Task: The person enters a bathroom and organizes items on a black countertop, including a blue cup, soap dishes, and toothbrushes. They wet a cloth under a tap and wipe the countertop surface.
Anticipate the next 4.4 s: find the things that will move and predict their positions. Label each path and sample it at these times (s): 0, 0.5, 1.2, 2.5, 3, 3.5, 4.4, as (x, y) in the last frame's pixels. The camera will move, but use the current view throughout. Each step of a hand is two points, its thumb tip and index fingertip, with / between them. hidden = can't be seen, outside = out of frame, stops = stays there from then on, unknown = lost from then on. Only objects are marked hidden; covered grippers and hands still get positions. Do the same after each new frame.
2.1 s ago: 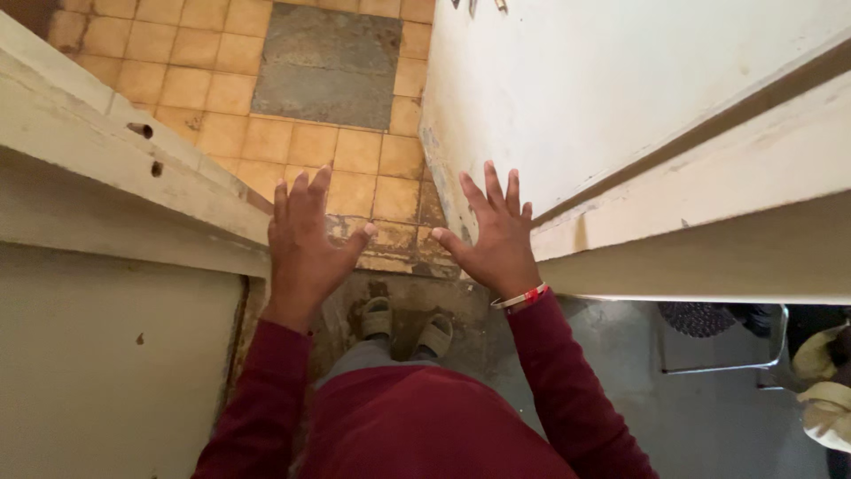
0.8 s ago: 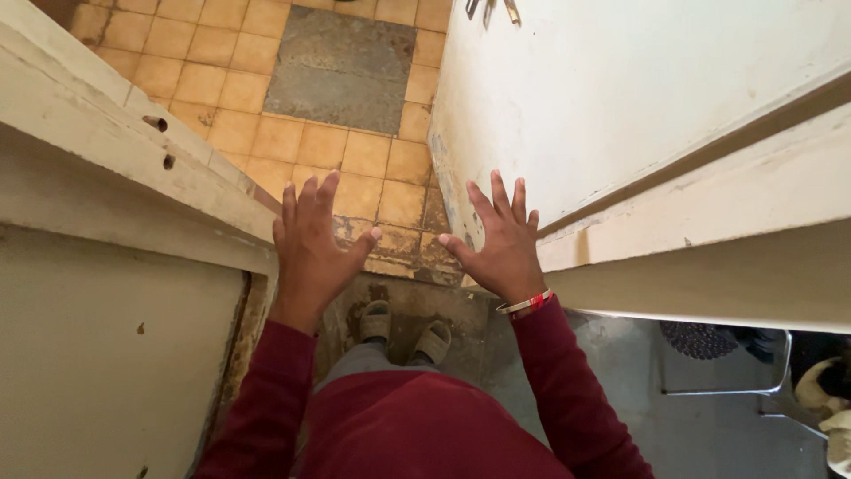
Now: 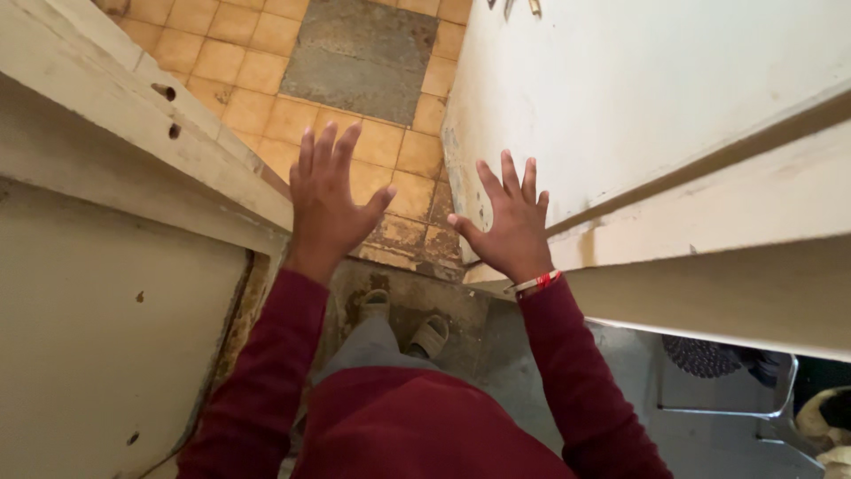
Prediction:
cream bathroom door: (612, 106) (612, 106) (612, 106) (612, 106) (612, 106) (631, 110) (680, 120)
left hand: (389, 189)/(353, 125) (341, 137)/(308, 76) (312, 86)/(273, 20) outside outside outside outside
right hand: (449, 221)/(482, 164) (399, 157)/(428, 82) (364, 117)/(393, 60) outside outside (545, 11)/(563, 25) outside

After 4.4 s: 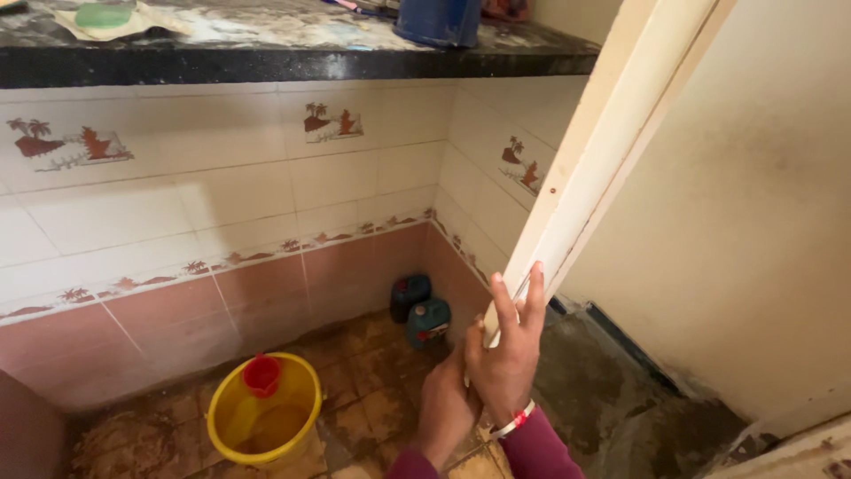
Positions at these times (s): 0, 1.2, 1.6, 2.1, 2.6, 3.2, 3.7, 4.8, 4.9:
cream bathroom door: (585, 166) outside outside outside outside outside outside outside outside
left hand: (483, 370)/(477, 332) outside outside outside outside outside outside (461, 121)/(441, 58) (417, 65)/(393, 8)
right hand: (479, 319)/(495, 275) outside outside outside outside outside outside (506, 120)/(540, 45) (473, 69)/(500, 4)

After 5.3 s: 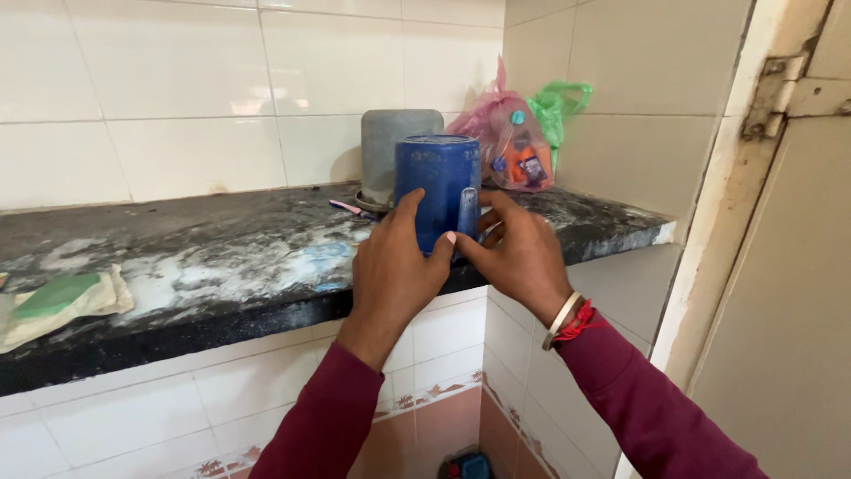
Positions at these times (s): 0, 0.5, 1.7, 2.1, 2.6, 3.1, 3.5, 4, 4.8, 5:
blue plastic mug: (437, 190) (513, 164) (620, 145) (630, 149) (630, 149) (630, 149) (630, 149) (630, 149) (630, 149) hidden
small grey bucket: (386, 149) (386, 149) (386, 149) (386, 149) (386, 149) (461, 152) (471, 151) (490, 150) (450, 184) (446, 188)
left hand: (448, 237)/(417, 191) (533, 219)/(523, 187) (621, 222)/(618, 182) (603, 228)/(604, 191) (508, 245)/(505, 215) (418, 217)/(415, 205) (418, 216)/(412, 213) (480, 230)/(471, 205) (471, 264)/(459, 236) (437, 276)/(419, 240)
right hand: (453, 238)/(477, 200) (534, 216)/(552, 192) (626, 195)/(653, 145) (627, 179)/(664, 133) (497, 201)/(493, 188) (471, 208)/(463, 203) (480, 216)/(486, 211) (510, 225)/(512, 216) (487, 261)/(482, 250) (473, 269)/(465, 247)

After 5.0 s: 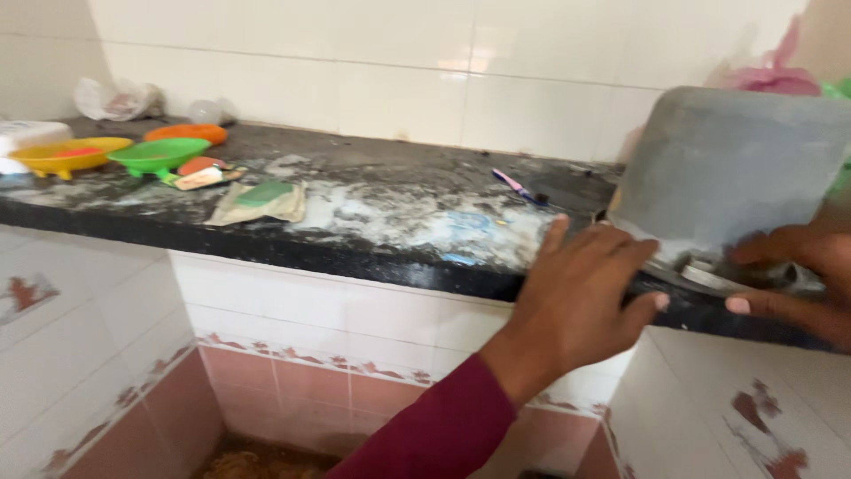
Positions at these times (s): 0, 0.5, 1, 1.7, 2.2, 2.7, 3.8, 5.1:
green soap bar: (263, 194) (263, 194) (263, 194) (242, 187) (274, 171) (249, 165) (225, 150) (180, 132)
orange soap sliver: (199, 165) (199, 165) (199, 165) (199, 165) (199, 165) (199, 165) (199, 165) (197, 143)
green soap dish: (160, 156) (160, 156) (160, 156) (160, 156) (160, 156) (160, 156) (160, 156) (200, 142)
left hand: (657, 302)/(650, 246) (284, 216)/(273, 202) (166, 202)/(160, 193) (178, 192)/(174, 180) (225, 197)/(235, 175) (271, 249)/(287, 223) (290, 234)/(290, 227) (191, 173)/(192, 156)
right hand: (731, 308)/(731, 274) (423, 254)/(424, 216) (296, 215)/(292, 195) (272, 212)/(281, 183) (314, 210)/(337, 184) (312, 208)/(328, 180) (319, 201)/(318, 170) (231, 168)/(252, 161)

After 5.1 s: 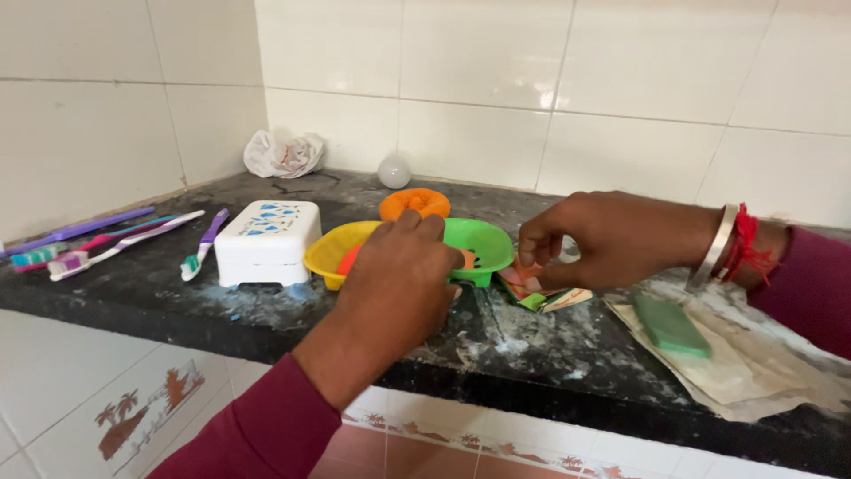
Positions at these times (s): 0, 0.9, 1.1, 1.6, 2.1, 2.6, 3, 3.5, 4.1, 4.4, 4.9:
orange soap sliver: (527, 271) (539, 209) (498, 226) (473, 274) (496, 289) stops
pink soap sliver: (546, 269) (546, 269) (546, 269) (546, 269) (546, 269) (546, 269) (546, 269) (550, 253) (548, 263) (558, 256) (551, 230)
green soap dish: (475, 250) (485, 267) (485, 264) (477, 270) (506, 276) stops
left hand: (455, 293)/(459, 269) (450, 321)/(445, 300) (449, 319)/(452, 292) (460, 325)/(457, 300) (464, 326)/(454, 300) (462, 324)/(453, 305) (463, 330)/(460, 309) (504, 336)/(500, 314) (484, 333)/(490, 308) (497, 310)/(499, 295) (490, 323)/(486, 264)
right hand: (525, 291)/(528, 271) (543, 228)/(551, 210) (505, 240)/(510, 219) (454, 294)/(472, 263) (534, 245)/(537, 237) (555, 292)/(545, 251) (560, 298)/(551, 246) (560, 297)/(522, 251) (546, 294)/(519, 272) (561, 281)/(541, 261) (565, 261)/(529, 211)

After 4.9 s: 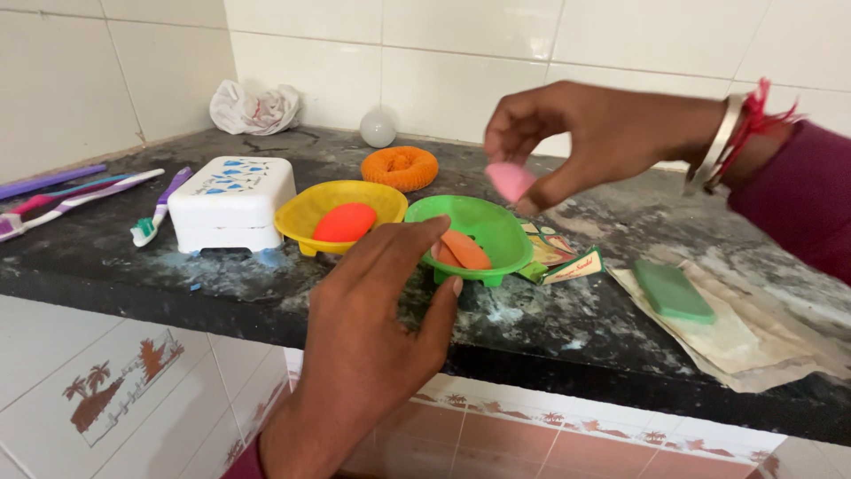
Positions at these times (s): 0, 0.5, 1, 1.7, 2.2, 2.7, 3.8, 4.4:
orange soap sliver: (465, 249) (465, 249) (465, 249) (465, 249) (465, 249) (438, 214) outside outside
pink soap sliver: (512, 182) (461, 233) (463, 242) (477, 246) (469, 248) (453, 197) outside outside
green soap dish: (471, 238) (471, 238) (471, 238) (471, 238) (439, 240) (450, 204) outside outside
yellow soap dish: (340, 217) (340, 217) (340, 217) (340, 217) (317, 221) (318, 210) (821, 187) outside
left hand: (448, 284)/(441, 221) (437, 287)/(439, 224) (431, 289)/(431, 249) (338, 250)/(331, 214) (317, 270)/(315, 245) (318, 248)/(315, 228) (792, 281)/(830, 254) outside
right hand: (529, 217)/(493, 165) (479, 264)/(429, 204) (469, 257)/(428, 198) (471, 247)/(439, 210) (472, 302)/(477, 261) (477, 263)/(477, 248) outside outside

